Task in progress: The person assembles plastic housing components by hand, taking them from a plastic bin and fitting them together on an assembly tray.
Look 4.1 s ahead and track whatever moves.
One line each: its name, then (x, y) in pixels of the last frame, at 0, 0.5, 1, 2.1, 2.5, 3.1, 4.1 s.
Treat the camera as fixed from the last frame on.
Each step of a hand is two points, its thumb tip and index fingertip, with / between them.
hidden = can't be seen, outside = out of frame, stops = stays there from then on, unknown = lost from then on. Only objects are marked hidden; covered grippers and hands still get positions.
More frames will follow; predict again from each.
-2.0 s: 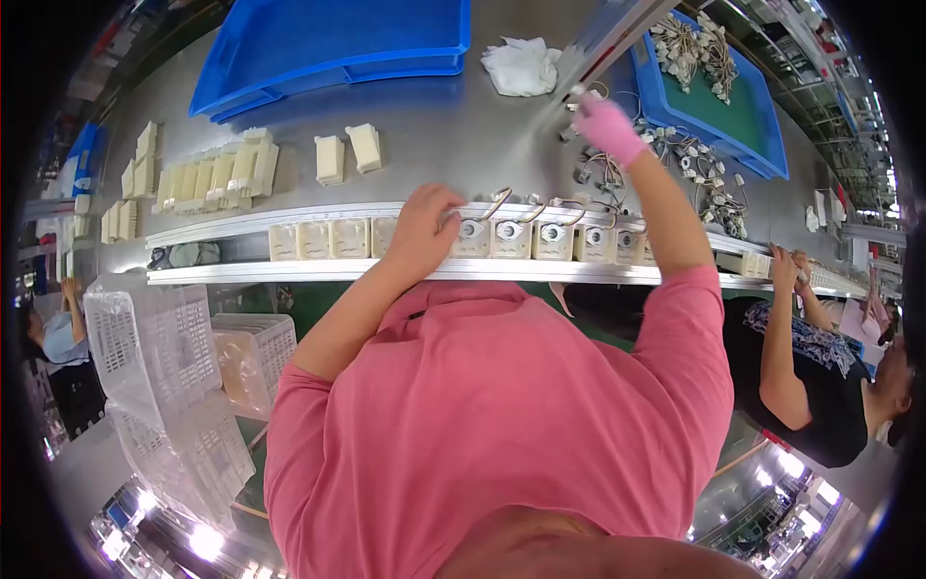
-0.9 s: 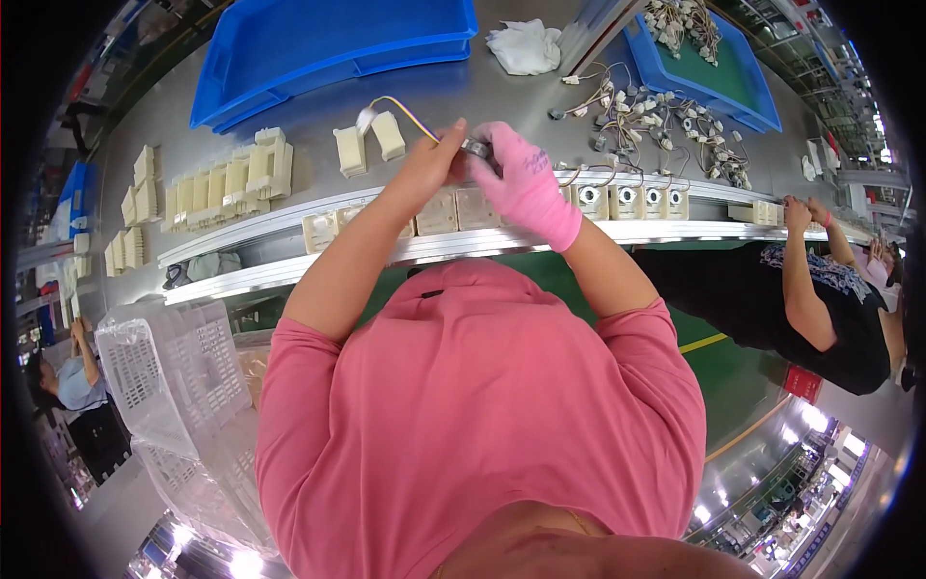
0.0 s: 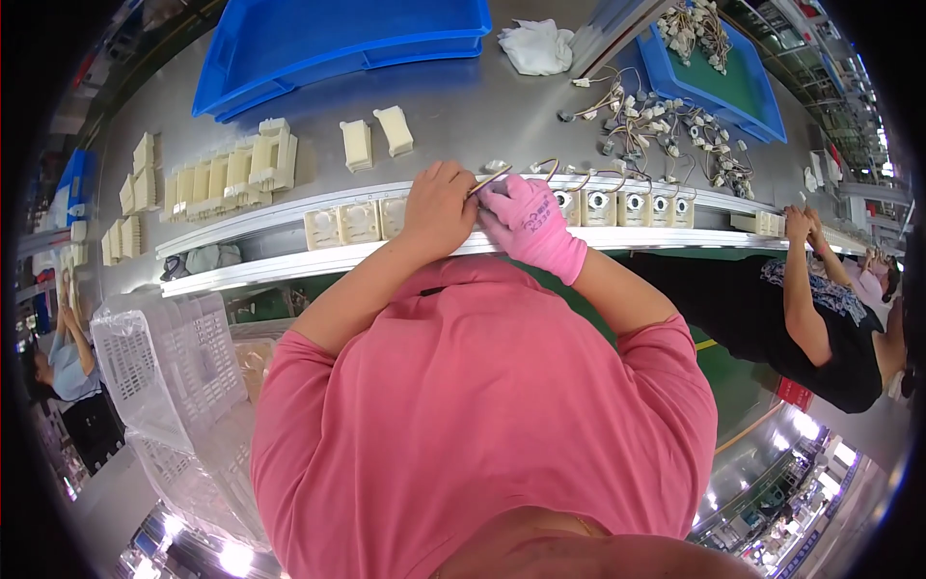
small wired motor: hidden hidden hidden hidden hidden (587, 87) (460, 149)
left hand: (472, 202)/(472, 189) (475, 201)/(475, 188) (478, 197)/(476, 190) (478, 198)/(479, 190) (479, 197)/(481, 186) (479, 189)/(478, 158) (450, 124)/(425, 162)
right hand: (486, 220)/(486, 199) (496, 205)/(489, 184) (503, 202)/(494, 184) (508, 196)/(507, 183) (512, 173)/(507, 155) (601, 87)/(604, 87) (460, 156)/(467, 135)

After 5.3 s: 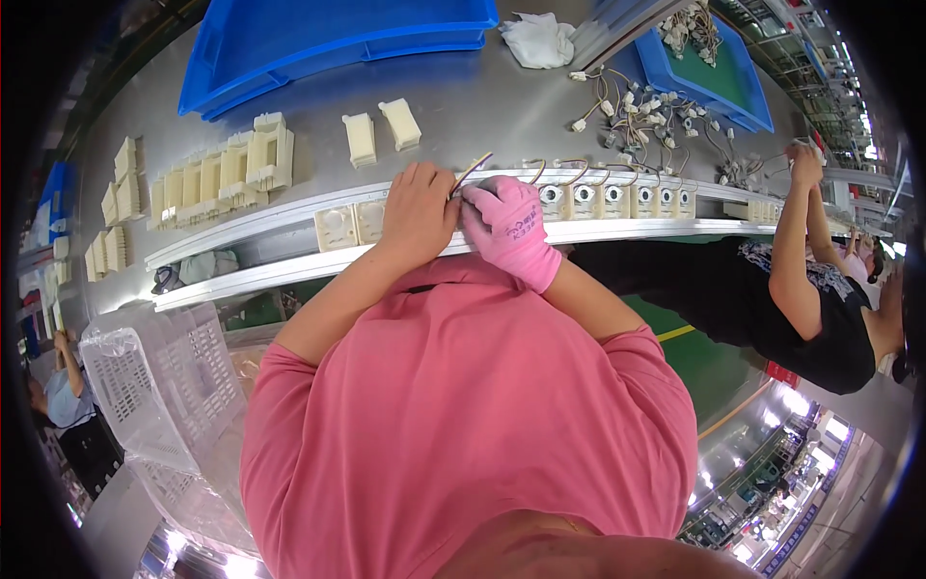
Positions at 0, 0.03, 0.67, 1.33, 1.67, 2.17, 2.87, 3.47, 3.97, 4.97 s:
small wired motor: (462, 203) (461, 203) (462, 202) (465, 200) (466, 200) (467, 200) (520, 196) stops
small wired motor: hidden hidden hidden hidden hidden hidden (570, 125) (583, 93) (466, 141) (477, 193)
cream housing assembly: (336, 227) (336, 227) (336, 227) (336, 227) (336, 227) (336, 227) (346, 228) hidden hidden (393, 217)
cream housing assembly: (370, 220) (370, 220) (370, 220) (370, 220) (370, 220) (370, 220) (380, 224) (445, 214) (445, 214) hidden
cream housing assembly: hidden hidden hidden hidden hidden hidden (420, 219) (491, 208) (491, 208) (482, 210)
cream housing assembly: (459, 219) (459, 218) (468, 215) (472, 212) (476, 211) (482, 211) (460, 216) (520, 204) stops
cream housing assembly: hidden hidden hidden hidden hidden hidden (509, 210) (560, 201) stops
cream housing assembly: (550, 201) (550, 201) hidden hidden hidden hidden (550, 206) (593, 199) stops
left hand: (453, 199)/(450, 186) (453, 200)/(450, 186) (455, 196)/(453, 185) (459, 193)/(455, 187) (457, 192)/(458, 184) (459, 195)/(459, 187) (331, 202)/(310, 195) (552, 119)/(549, 84) (465, 111)/(501, 124) (468, 195)/(466, 182)
right hand: (469, 212)/(470, 191) (470, 212)/(470, 191) (477, 190)/(467, 166) (475, 195)/(478, 178) (481, 204)/(478, 185) (491, 194)/(490, 180) (571, 136)/(573, 127) (615, 76)/(594, 49) (511, 135)/(528, 90) (484, 209)/(480, 186)

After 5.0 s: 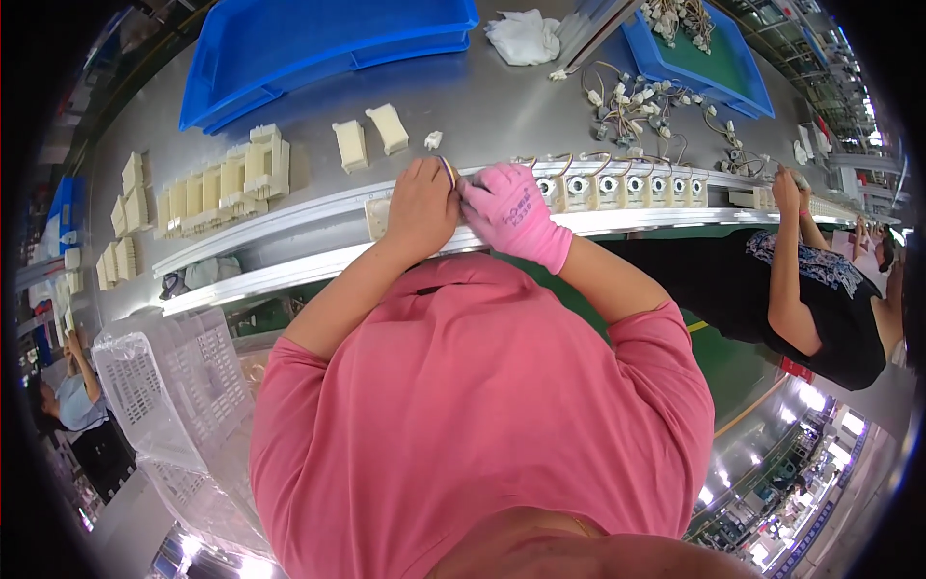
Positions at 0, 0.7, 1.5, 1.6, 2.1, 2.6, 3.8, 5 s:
cream housing assembly: (378, 219) (378, 219) (378, 219) (378, 219) (378, 219) (378, 219) (620, 186) (321, 204)
cream housing assembly: hidden hidden hidden hidden hidden hidden (684, 181) (258, 204)
cream housing assembly: (463, 207) hidden hidden hidden (480, 206) (467, 208) (668, 185) (402, 180)
left hand: (454, 194)/(452, 181) (455, 194)/(455, 182) (458, 190)/(456, 182) (457, 190)/(457, 181) (460, 192)/(462, 183) (449, 198)/(450, 186) (532, 236)/(556, 184) (300, 153)/(315, 155)
right hand: (471, 207)/(465, 185) (469, 181)/(449, 153) (474, 199)/(473, 182) (474, 202)/(470, 183) (488, 190)/(483, 178) (576, 77)/(587, 71) (571, 99)/(566, 82) (397, 130)/(408, 109)

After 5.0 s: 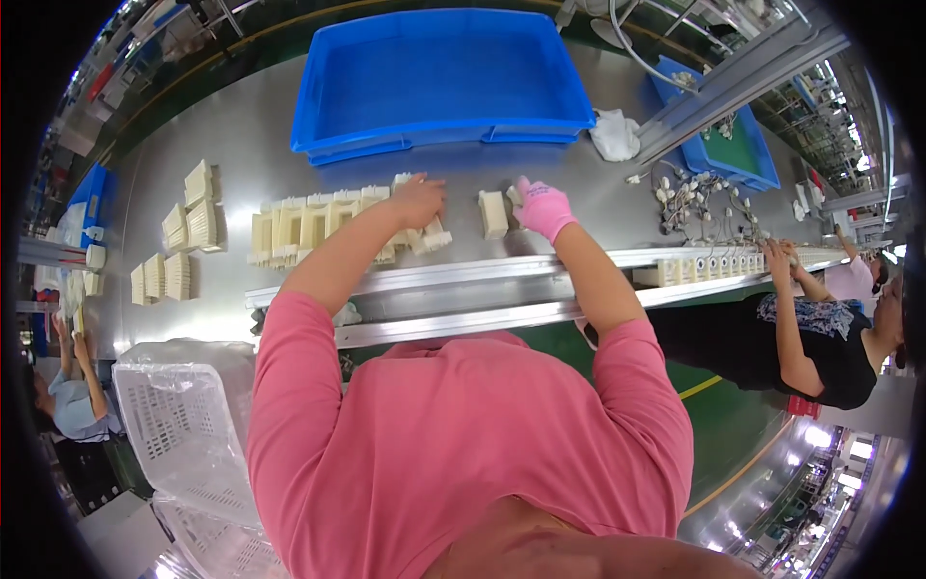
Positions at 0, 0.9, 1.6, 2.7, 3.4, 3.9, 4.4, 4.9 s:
cream plastic frame: (425, 229) (459, 190) (475, 216) hidden hidden hidden hidden hidden
cream plastic frame: hidden (412, 207) (412, 207) (421, 187) (467, 191) (500, 267) (621, 275) (621, 275)
cream plastic frame: hidden hidden hidden (417, 229) (417, 229) (417, 229) (420, 242) (444, 194)
cream plastic insert: (518, 200) (471, 207) (480, 222) hidden hidden hidden hidden hidden
cream plastic insert: hidden (530, 201) hidden (525, 195) (471, 208) (496, 271) hidden hidden
cream plastic insert: hidden hidden hidden hidden (529, 202) (529, 202) (529, 202) (504, 195)
left hand: (427, 211)/(439, 215) (455, 197)/(460, 192) (478, 215)/(483, 206) (420, 169)/(428, 171) (460, 198)/(468, 185) (491, 248)/(499, 245) (429, 229)/(433, 229) (438, 180)/(439, 181)
right hand: (519, 206)/(527, 188) (474, 212)/(479, 200) (500, 221)/(502, 171) (521, 197)/(532, 189) (481, 222)/(486, 186) (519, 257)/(513, 208) (547, 216)/(553, 201) (513, 195)/(521, 196)

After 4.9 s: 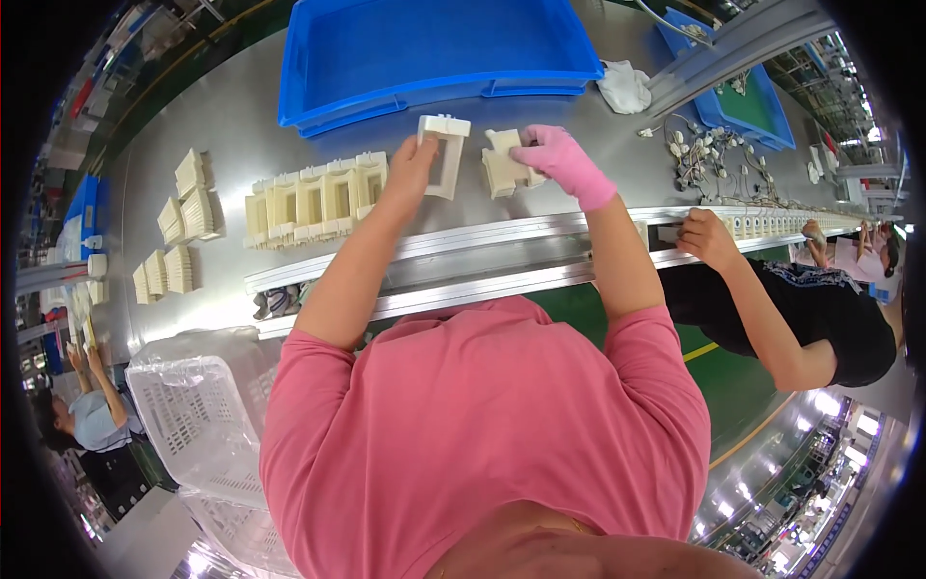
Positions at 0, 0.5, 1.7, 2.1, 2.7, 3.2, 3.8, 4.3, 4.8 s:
cream plastic frame: (441, 155) (462, 147) (697, 228) hidden hidden hidden hidden hidden hidden
cream plastic frame: (370, 184) (370, 184) (379, 202) (442, 142) (462, 144) (476, 180) (682, 227) (682, 227) hidden
cream plastic frame: hidden hidden hidden hidden (379, 187) (379, 187) (372, 193) (430, 148) (475, 146)
cream plastic insert: (506, 152) (477, 166) hidden hidden hidden hidden hidden hidden hidden
cream plastic insert: hidden (534, 162) (534, 162) (523, 157) (474, 159) (486, 182) hidden hidden hidden
cream plastic insert: hidden hidden hidden hidden (535, 163) (535, 163) (535, 163) (525, 148) (477, 161)
left hand: (435, 139)/(436, 140) (447, 156)/(460, 142) (375, 192)/(394, 190) (430, 148)/(429, 137) (453, 155)/(460, 139) (484, 176)/(490, 170) (363, 168)/(366, 151) (410, 131)/(416, 120) (459, 155)/(466, 147)
right hand: (517, 151)/(526, 151) (477, 178)/(491, 140) (605, 185)/(610, 164) (525, 160)/(533, 147) (477, 176)/(488, 141) (504, 182)/(509, 128) (602, 195)/(614, 174) (515, 176)/(523, 148) (479, 177)/(488, 153)

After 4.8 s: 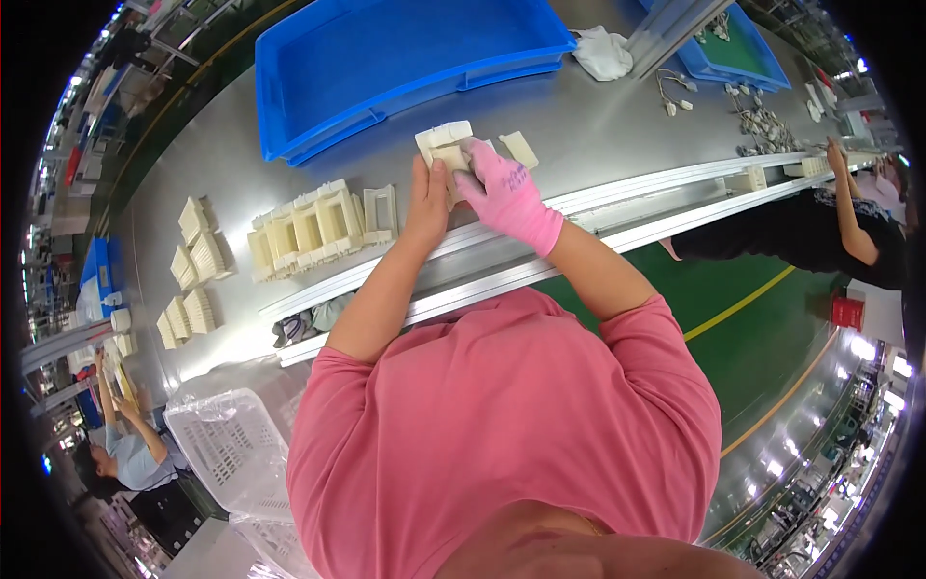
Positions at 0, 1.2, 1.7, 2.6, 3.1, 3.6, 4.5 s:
cream plastic frame: (444, 149) (470, 178) (564, 174) (718, 186) stops
cream plastic frame: (379, 213) (379, 213) (376, 225) (428, 149) (431, 143) (483, 214) (708, 189)
cream plastic frame: (337, 214) (337, 214) (337, 214) (337, 214) (337, 214) (337, 214) (388, 159)
cream plastic insert: (451, 162) (473, 181) hidden hidden hidden hidden hidden
cream plastic insert: (519, 149) (519, 149) (519, 149) (453, 164) (435, 162) (471, 221) hidden
left hand: (437, 158)/(445, 148) (476, 178)/(482, 165) (388, 201)/(398, 199) (425, 151)/(430, 153) (416, 153)/(428, 134) (472, 201)/(488, 201) (382, 153)/(385, 151)
right hand: (462, 176)/(466, 151) (496, 179)/(487, 118) (597, 169)/(608, 153) (469, 157)/(473, 157) (447, 171)/(446, 133) (489, 198)/(471, 141) (487, 166)/(495, 146)

